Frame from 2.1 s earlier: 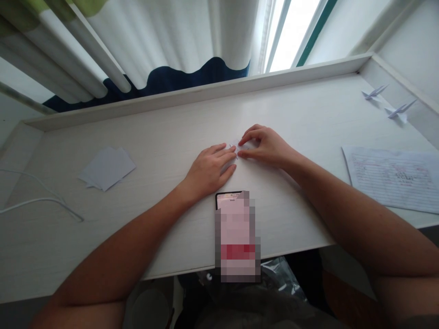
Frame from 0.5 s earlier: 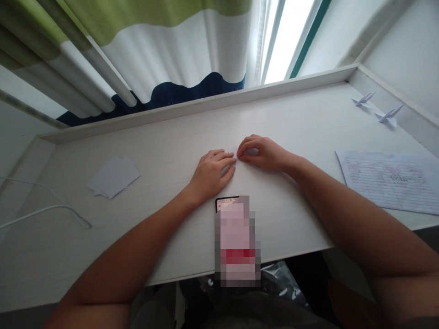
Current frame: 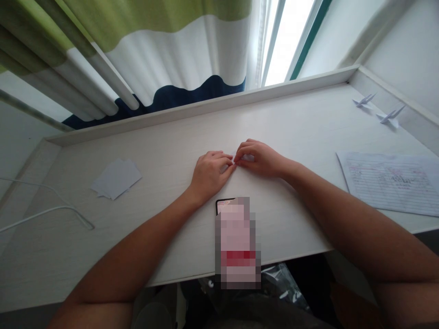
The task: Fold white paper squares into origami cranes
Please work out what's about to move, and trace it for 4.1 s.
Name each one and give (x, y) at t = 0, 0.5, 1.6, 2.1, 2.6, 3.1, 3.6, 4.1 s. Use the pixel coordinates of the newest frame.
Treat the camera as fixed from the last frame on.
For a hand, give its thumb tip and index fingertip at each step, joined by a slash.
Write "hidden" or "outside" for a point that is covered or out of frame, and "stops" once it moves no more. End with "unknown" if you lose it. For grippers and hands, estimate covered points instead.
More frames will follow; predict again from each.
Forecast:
left hand: (233, 165)/(234, 168) (232, 166)/(233, 168) (230, 164)/(232, 165) (230, 164)/(236, 163) (231, 165)/(236, 165) (230, 168)/(237, 166) (231, 177)/(238, 167) (230, 179)/(238, 166)
right hand: (237, 161)/(235, 166) (236, 163)/(235, 167) (234, 160)/(234, 159) (238, 157)/(235, 158) (238, 155)/(235, 157) (242, 154)/(237, 153) (238, 151)/(237, 152) (235, 154)/(235, 150)

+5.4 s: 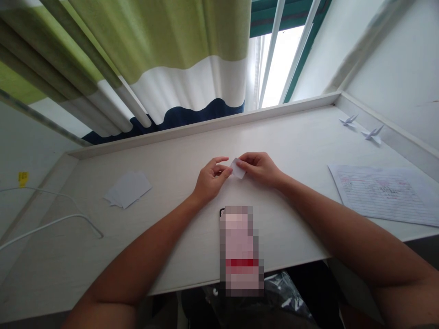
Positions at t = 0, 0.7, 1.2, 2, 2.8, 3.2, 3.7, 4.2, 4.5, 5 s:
left hand: (233, 170)/(229, 160) (234, 171)/(229, 169) (232, 169)/(228, 168) (236, 172)/(232, 170) (236, 173)/(233, 172) (236, 173)/(233, 173) (234, 172)/(233, 173) (237, 172)/(234, 176) (237, 170)/(233, 174) (236, 173)/(232, 178)
right hand: (234, 163)/(235, 167) (233, 167)/(233, 166) stops

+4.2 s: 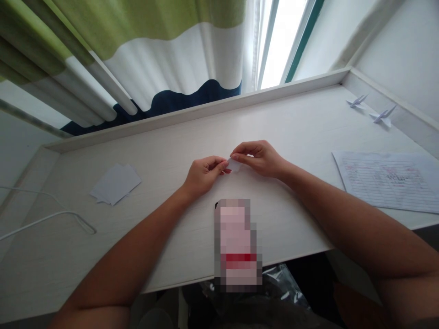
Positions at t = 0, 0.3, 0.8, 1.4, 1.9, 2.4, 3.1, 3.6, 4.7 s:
partly folded white paper square: (233, 164) (233, 162) (235, 167) (233, 167) (232, 166) (235, 166) (233, 163) (229, 154) (227, 152)
left hand: (233, 162)/(230, 166) (233, 160)/(229, 165) (232, 164)/(228, 169) (232, 160)/(231, 173) (231, 161)/(228, 169) (234, 165)/(232, 176) (233, 159)/(229, 164) (228, 154)/(223, 159) (229, 158)/(223, 158)

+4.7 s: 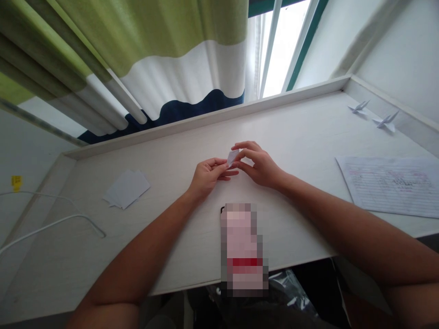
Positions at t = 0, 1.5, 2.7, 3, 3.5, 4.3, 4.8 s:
left hand: (234, 164)/(228, 164) (237, 161)/(238, 171) (237, 161)/(232, 169) (240, 165)/(232, 169) (241, 165)/(235, 174) (238, 170)/(234, 176) (237, 171)/(232, 180)
right hand: (234, 163)/(236, 166) (232, 162)/(230, 150) (230, 162)/(235, 171) (231, 158)/(236, 168) (230, 161)/(236, 168) (232, 166)/(235, 164) (231, 166)/(235, 165)

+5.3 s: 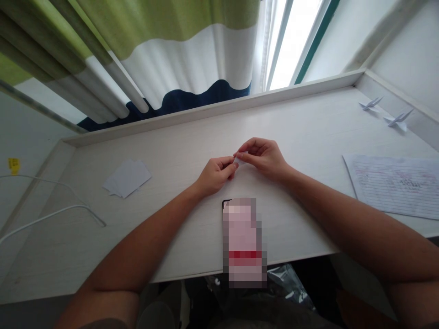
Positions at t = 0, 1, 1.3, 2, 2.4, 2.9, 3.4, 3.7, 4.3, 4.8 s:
partly folded white paper square: (236, 160) (238, 152) (237, 151) (237, 150) (237, 149) (237, 151) (238, 146) (236, 151) (236, 154) (232, 148)
left hand: (241, 165)/(232, 176) (239, 153)/(239, 169) (238, 153)/(241, 165) (239, 152)/(241, 163) (242, 154)/(243, 164) (242, 154)/(242, 166) (243, 152)/(244, 162) (245, 159)/(241, 159) (239, 157)/(234, 155) (229, 150)/(224, 146)

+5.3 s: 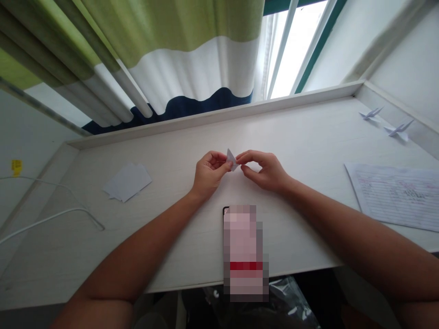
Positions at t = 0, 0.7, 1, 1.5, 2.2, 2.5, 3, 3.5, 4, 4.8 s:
partly folded white paper square: (232, 160) (233, 160) (234, 157) (236, 160) (236, 169) (236, 169) (236, 171) stops
left hand: (237, 162)/(224, 160) (230, 164)/(234, 161) (236, 164)/(226, 154) (237, 166)/(236, 156) (235, 170)/(237, 168) (233, 170)/(239, 164) (234, 170)/(235, 171) (232, 168)/(233, 170) (230, 170)/(229, 171) (231, 170)/(233, 174)
right hand: (238, 168)/(236, 166) (238, 165)/(236, 166) (235, 165)/(243, 162) (238, 165)/(236, 159) (239, 168)/(239, 169) (244, 169)/(238, 170) (240, 172)/(238, 170) stops

